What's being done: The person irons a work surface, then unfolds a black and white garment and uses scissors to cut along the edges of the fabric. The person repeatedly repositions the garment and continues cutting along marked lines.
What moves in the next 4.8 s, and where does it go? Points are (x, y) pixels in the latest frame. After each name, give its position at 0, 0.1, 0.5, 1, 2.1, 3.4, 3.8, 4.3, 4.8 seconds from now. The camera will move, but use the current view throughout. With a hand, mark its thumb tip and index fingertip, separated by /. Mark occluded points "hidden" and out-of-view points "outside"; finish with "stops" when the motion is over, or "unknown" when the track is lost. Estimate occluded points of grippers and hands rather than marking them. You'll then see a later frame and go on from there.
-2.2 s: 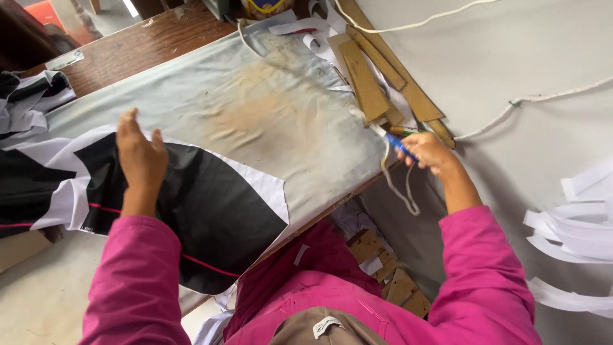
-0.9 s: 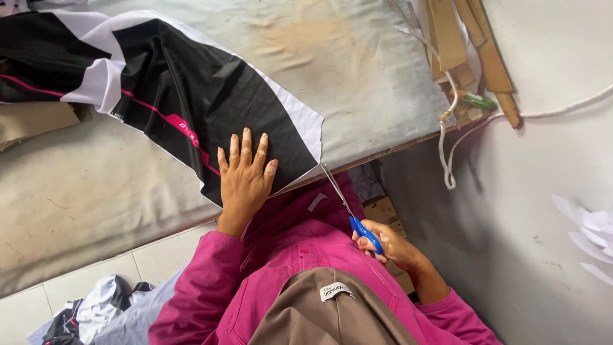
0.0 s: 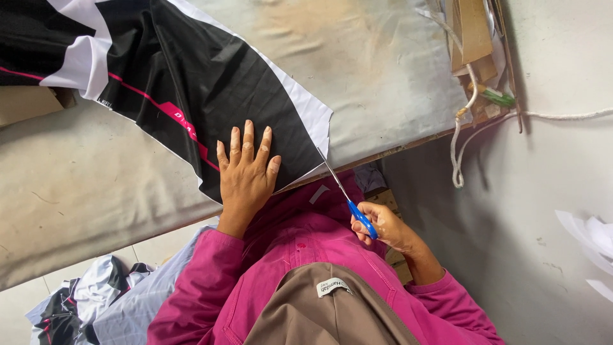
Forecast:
blue-handled scissors: (350, 203) (349, 202) (349, 201) (344, 198) (337, 190) (321, 172) (320, 170) (316, 160) (314, 153)
right hand: (349, 226)/(352, 224) (348, 225)/(353, 224) (347, 223)/(354, 225) (342, 219)/(352, 223) (331, 208)/(343, 216) (318, 184)/(326, 196) (317, 183)/(327, 194) (313, 171)/(323, 182) (311, 166)/(324, 176)

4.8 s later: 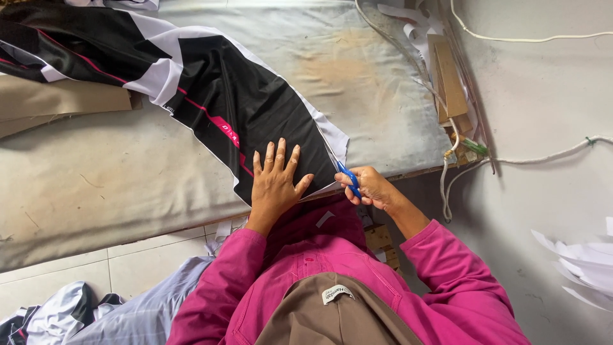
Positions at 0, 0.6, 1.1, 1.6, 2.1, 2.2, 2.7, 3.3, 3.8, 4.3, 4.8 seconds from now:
blue-handled scissors: (338, 163) (336, 152) (333, 145) (335, 142) (334, 134) (334, 131) (347, 131) (358, 134) (377, 193) (369, 201) (364, 194)
black and white garment panel with pink stripe: (203, 84) (203, 84) (203, 84) (203, 84) (203, 84) (203, 84) (199, 87) (194, 96) (195, 123) (201, 123) (201, 122)
left hand: (313, 176)/(298, 148) (312, 176)/(297, 148) (312, 175)/(297, 148) (312, 176)/(298, 148) (313, 176)/(298, 148) (313, 176)/(299, 148) (314, 186)/(304, 156) (325, 201)/(318, 201) (326, 221)/(323, 217) (297, 165)/(285, 145) (296, 164)/(285, 144)
right hand: (336, 173)/(344, 184) (334, 161)/(342, 174) (332, 154)/(340, 167) (333, 151)/(342, 161) (331, 146)/(343, 153) (330, 143)/(342, 151) (341, 145)/(352, 150) (356, 159)/(358, 163) (370, 217)/(374, 213) (371, 216)/(381, 221) (366, 210)/(377, 215)

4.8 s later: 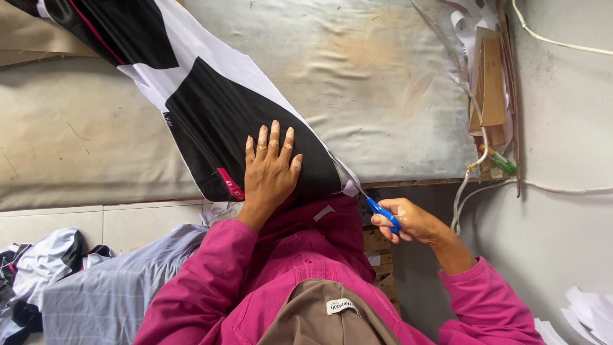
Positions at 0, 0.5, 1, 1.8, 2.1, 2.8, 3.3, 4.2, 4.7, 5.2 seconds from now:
blue-handled scissors: (370, 200) (360, 196) (358, 190) (352, 178) (349, 173) (347, 163) (347, 154) (405, 92) (415, 96) (415, 96)
black and white garment panel with pink stripe: (204, 91) (204, 91) (204, 91) (204, 91) (204, 91) (204, 91) (204, 91) (201, 94) (162, 49) (259, 41)
left hand: (300, 155)/(292, 130) (300, 154)/(291, 129) (298, 154)/(290, 130) (298, 156)/(289, 132) (297, 156)/(288, 132) (296, 156)/(287, 131) (297, 157)/(287, 131) (160, 118)/(137, 105) (181, 94)/(173, 104) outside
right hand: (368, 218)/(379, 225) (354, 214)/(367, 219) (349, 206)/(364, 211) (340, 195)/(357, 200) (338, 191)/(354, 195) (336, 183)/(353, 185) (336, 176)/(353, 176) (410, 115)/(422, 115) (221, 63)/(233, 50) outside

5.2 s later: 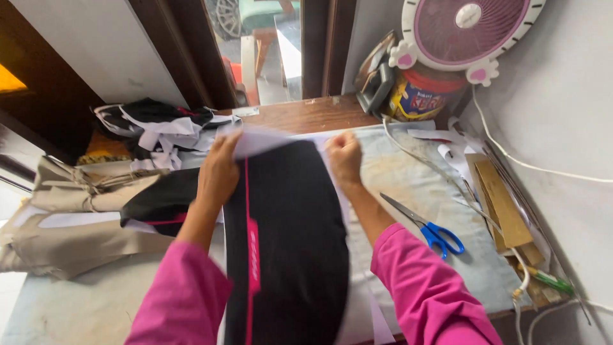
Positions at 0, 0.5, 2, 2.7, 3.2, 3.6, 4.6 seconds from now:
black and white garment panel with pink stripe: (278, 211) (279, 221) (352, 302) (343, 228) (340, 235) (325, 256) (311, 237)
left hand: (230, 158)/(239, 136) (228, 260)/(216, 244) (264, 170)/(270, 178) (225, 141)/(217, 132) (304, 311)/(295, 307) outside/(250, 344) (247, 208)/(243, 211)
right hand: (333, 145)/(334, 148) (356, 287)/(366, 269) outside outside (408, 295)/(416, 297) (435, 322)/(435, 323) outside

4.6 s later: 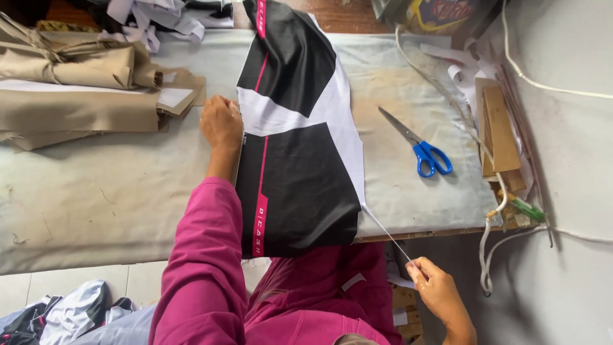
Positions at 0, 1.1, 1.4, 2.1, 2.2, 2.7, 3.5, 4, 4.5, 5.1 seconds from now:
blue-handled scissors: (420, 146) (420, 146) (420, 146) (420, 146) (420, 146) (421, 147) (364, 267) (358, 266) (387, 280) (375, 248)
left hand: (232, 102)/(228, 105) (281, 109)/(279, 104) (313, 138)/(311, 119) (345, 221)/(340, 190) (345, 224)/(342, 192) (343, 220)/(345, 194) (342, 219)/(346, 179) (342, 218)/(344, 181) (262, 215)/(250, 193) (267, 210)/(256, 190)
right hand: (410, 268)/(408, 277) (364, 251)/(365, 252) (334, 247)/(337, 235) (405, 209)/(405, 211) (422, 182)/(423, 177) (430, 170)/(439, 164) (367, 287)/(349, 295) (350, 285)/(344, 293) (383, 301)/(388, 310) (375, 268)/(377, 278)

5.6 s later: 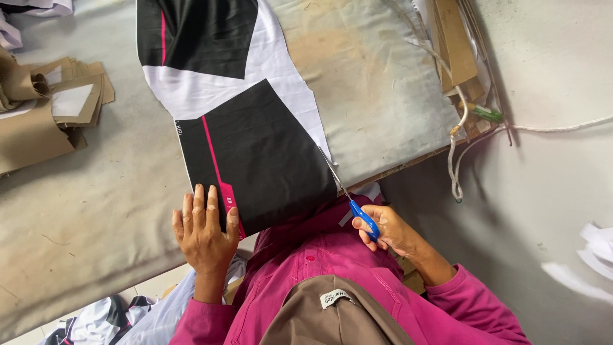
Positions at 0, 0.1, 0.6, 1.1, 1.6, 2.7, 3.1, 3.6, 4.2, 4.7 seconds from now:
blue-handled scissors: (351, 201) (352, 202) (346, 195) (349, 193) (337, 181) (336, 169) (327, 162) (319, 153) (311, 147) (301, 139)
left hand: (234, 208)/(214, 189) (233, 208)/(214, 189) (302, 171)/(277, 141) stops
right hand: (352, 221)/(361, 231) (352, 222)/(362, 232) (350, 209)/(355, 220) (349, 212)/(361, 220) (341, 195)/(349, 206) (340, 182)/(351, 189) (331, 172)/(342, 180) (324, 162)/(335, 173) (312, 152)/(325, 165) (304, 146)/(317, 159)

